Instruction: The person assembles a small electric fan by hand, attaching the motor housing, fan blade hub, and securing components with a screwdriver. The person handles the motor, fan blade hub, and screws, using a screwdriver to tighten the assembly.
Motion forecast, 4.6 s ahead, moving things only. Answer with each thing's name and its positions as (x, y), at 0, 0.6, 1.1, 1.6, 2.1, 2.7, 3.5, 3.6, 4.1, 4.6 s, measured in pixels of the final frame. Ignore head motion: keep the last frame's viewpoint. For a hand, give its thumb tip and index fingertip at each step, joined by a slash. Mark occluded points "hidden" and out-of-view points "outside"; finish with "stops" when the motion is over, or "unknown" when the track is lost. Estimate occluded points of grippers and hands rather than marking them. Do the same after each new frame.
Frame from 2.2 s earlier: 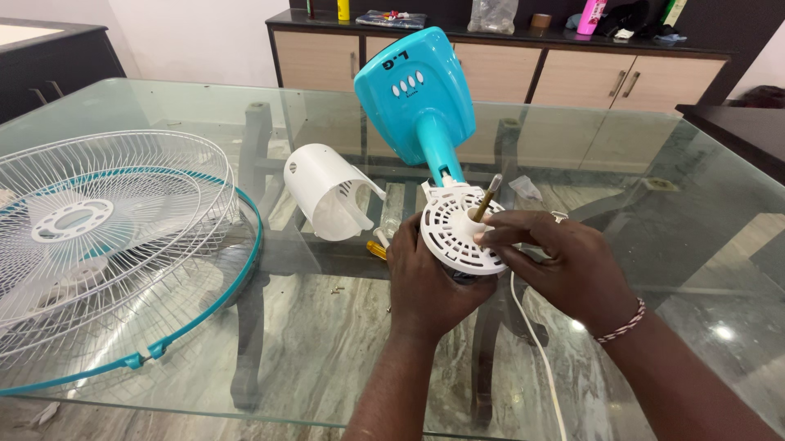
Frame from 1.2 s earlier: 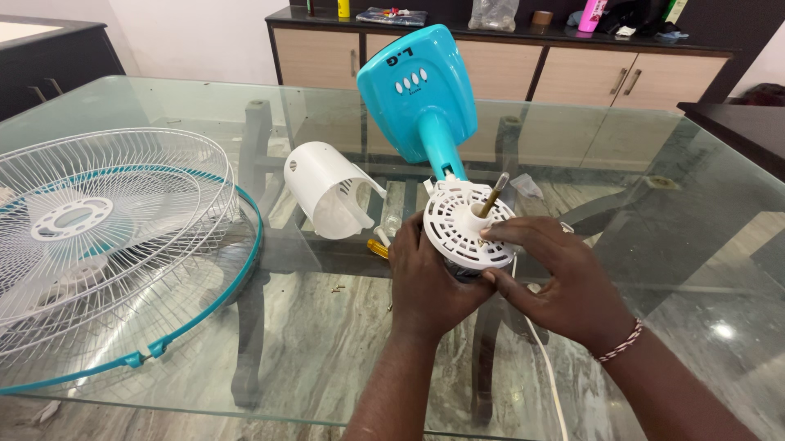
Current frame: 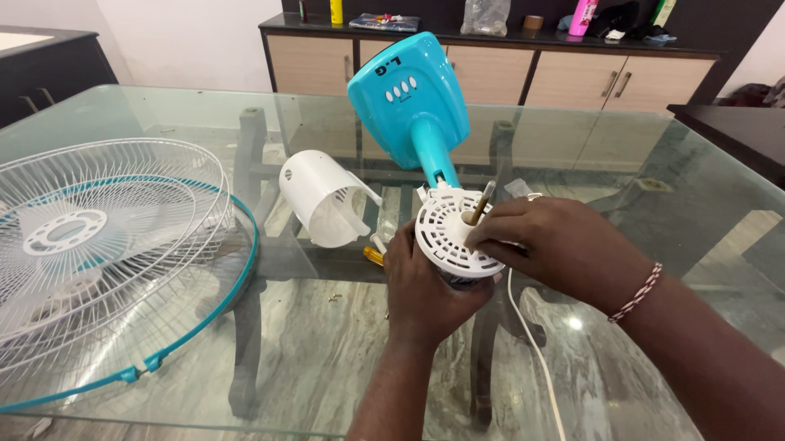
teal fan stand with motor: (427, 137) (424, 127) stops
left hand: (489, 276)/(450, 216) (487, 275)/(459, 220) (488, 273)/(416, 215) (481, 279)/(431, 222) (481, 280)/(430, 223) (487, 275)/(426, 221) (497, 281)/(429, 226) (495, 282)/(430, 231) stops
right hand: (484, 257)/(473, 244) (490, 265)/(474, 246) (488, 266)/(469, 246) (488, 267)/(474, 251) (477, 264)/(473, 248) (475, 285)/(474, 250) (486, 297)/(482, 261) (481, 291)/(489, 255) (492, 264)/(479, 240) (483, 279)/(467, 262)

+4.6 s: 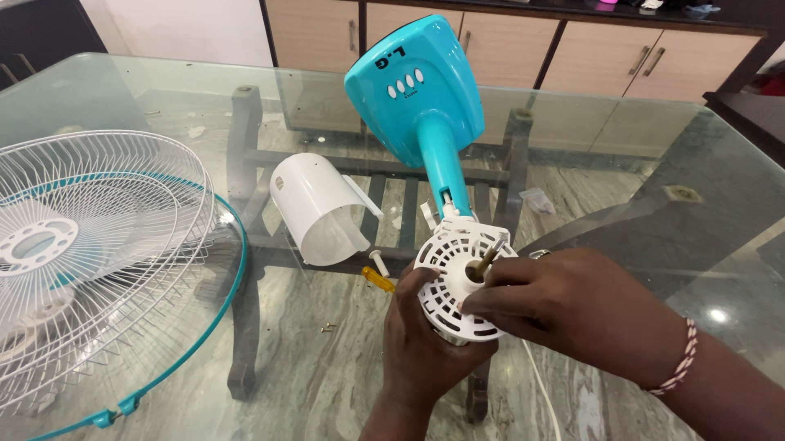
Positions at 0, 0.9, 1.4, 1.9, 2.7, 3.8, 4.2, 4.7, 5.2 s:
left hand: (497, 324)/(433, 270) (497, 325)/(436, 264) (495, 319)/(426, 256) (488, 323)/(435, 246) (488, 318)/(431, 258) (492, 317)/(424, 252) (502, 323)/(423, 235) (490, 324)/(413, 240) (489, 330)/(417, 242)
right hand: (495, 329)/(479, 307) (498, 317)/(484, 289) (518, 292)/(520, 282) (509, 267)/(515, 253) (511, 269)/(518, 257) (526, 252)/(534, 245) (522, 255)/(528, 243) (514, 260)/(521, 248) (514, 262)/(521, 252)

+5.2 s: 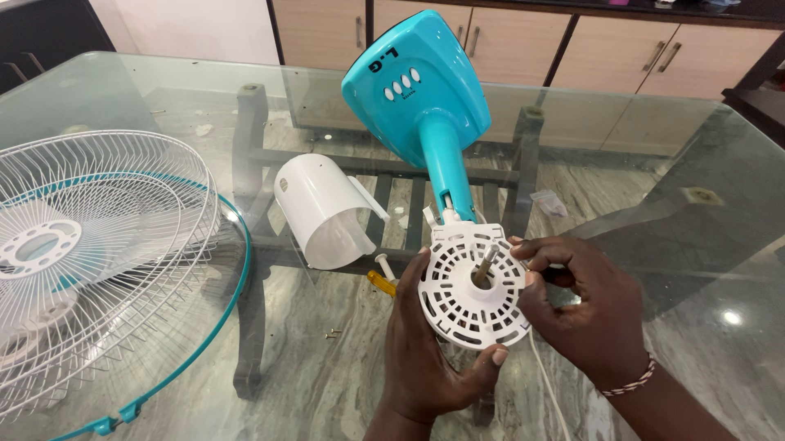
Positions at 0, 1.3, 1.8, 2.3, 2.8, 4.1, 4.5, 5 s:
teal fan stand with motor: (439, 138) (435, 142) (436, 143) (434, 143) (439, 145) (450, 126) (456, 123) (458, 129)
small brass screw: hidden hidden hidden hidden (513, 291) hidden (482, 243) (483, 255)
left hand: (499, 346)/(424, 251) (504, 350)/(423, 254) (509, 352)/(427, 255) (501, 350)/(421, 254) (505, 350)/(425, 253) (513, 321)/(424, 241) (505, 292)/(432, 231) (479, 272)/(419, 233)
right hand: (525, 273)/(533, 264) (524, 286)/(529, 274) (527, 289)/(533, 274) (527, 289)/(535, 275) (526, 311)/(534, 299) (490, 241)/(475, 233) (498, 250)/(488, 238) (500, 261)/(488, 246)

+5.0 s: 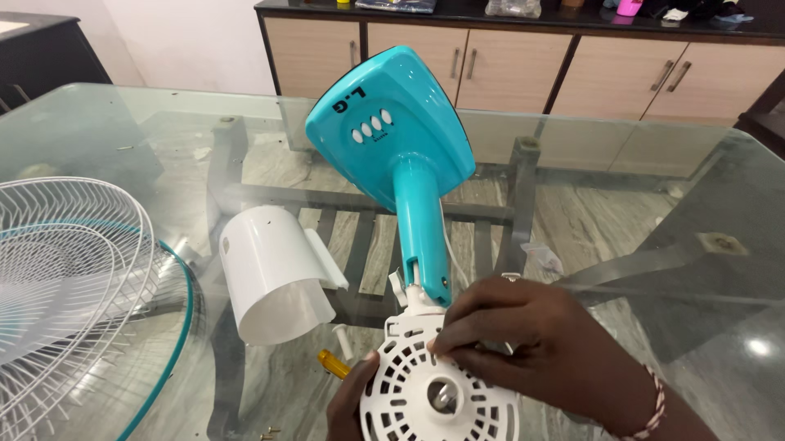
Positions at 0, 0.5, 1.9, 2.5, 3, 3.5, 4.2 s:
teal fan stand with motor: (416, 191) (418, 190) (416, 190) (419, 228) (429, 252) (418, 252) (416, 244)
round white slotted motor cover: (439, 391) (448, 395) (452, 390) (440, 402) (416, 407) (423, 400) (429, 406)
left hand: (430, 377)/(376, 306) (424, 371)/(375, 308) (427, 388)/(383, 324) outside/(372, 360) outside/(362, 356) outside/(370, 355) outside/(379, 347)
right hand: (454, 367)/(440, 347) (460, 366)/(446, 350) (464, 381)/(456, 361) (469, 369)/(439, 353) (434, 364)/(419, 349) (442, 364)/(426, 351) (446, 379)/(431, 363)

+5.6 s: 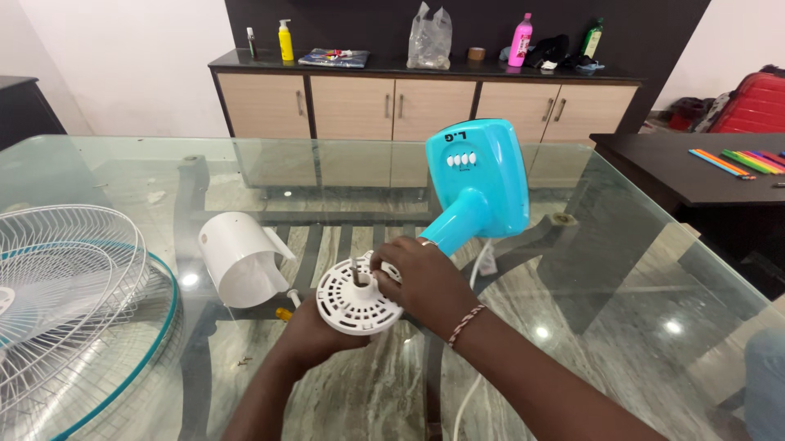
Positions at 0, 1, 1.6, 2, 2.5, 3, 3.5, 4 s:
teal fan stand with motor: (462, 217) (487, 233) (469, 221) (467, 217) (460, 212) (451, 209) stops
round white slotted motor cover: (359, 294) (347, 276) (333, 262) (336, 263) (335, 261) (333, 266) (336, 268) (340, 270)
left hand: (372, 341)/(369, 299) (348, 327)/(354, 280) (358, 279)/(320, 246) (361, 276)/(329, 249) (359, 277)/(330, 245) (343, 259)/(327, 242) (343, 265)/(328, 247) (345, 275)/(329, 249)
right hand: (373, 279)/(377, 265) (369, 265)/(370, 253) (350, 249)/(350, 240) (353, 249)/(354, 243) (350, 250)/(351, 245) (354, 246)/(345, 241) (360, 232)/(358, 234) (361, 236)/(354, 243)

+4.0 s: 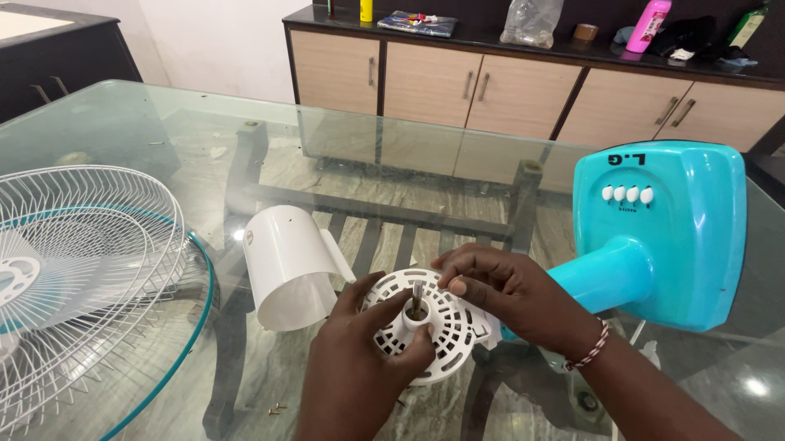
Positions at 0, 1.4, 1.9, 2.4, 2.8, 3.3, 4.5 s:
small brass screw: (438, 279) (443, 267) (426, 294) (428, 298) hidden hidden hidden
right hand: (456, 285)/(442, 287) (460, 257)/(446, 266) (433, 288)/(431, 297) (431, 286)/(427, 298) (438, 276)/(427, 286) (439, 312)/(433, 302) (444, 320)/(433, 307)

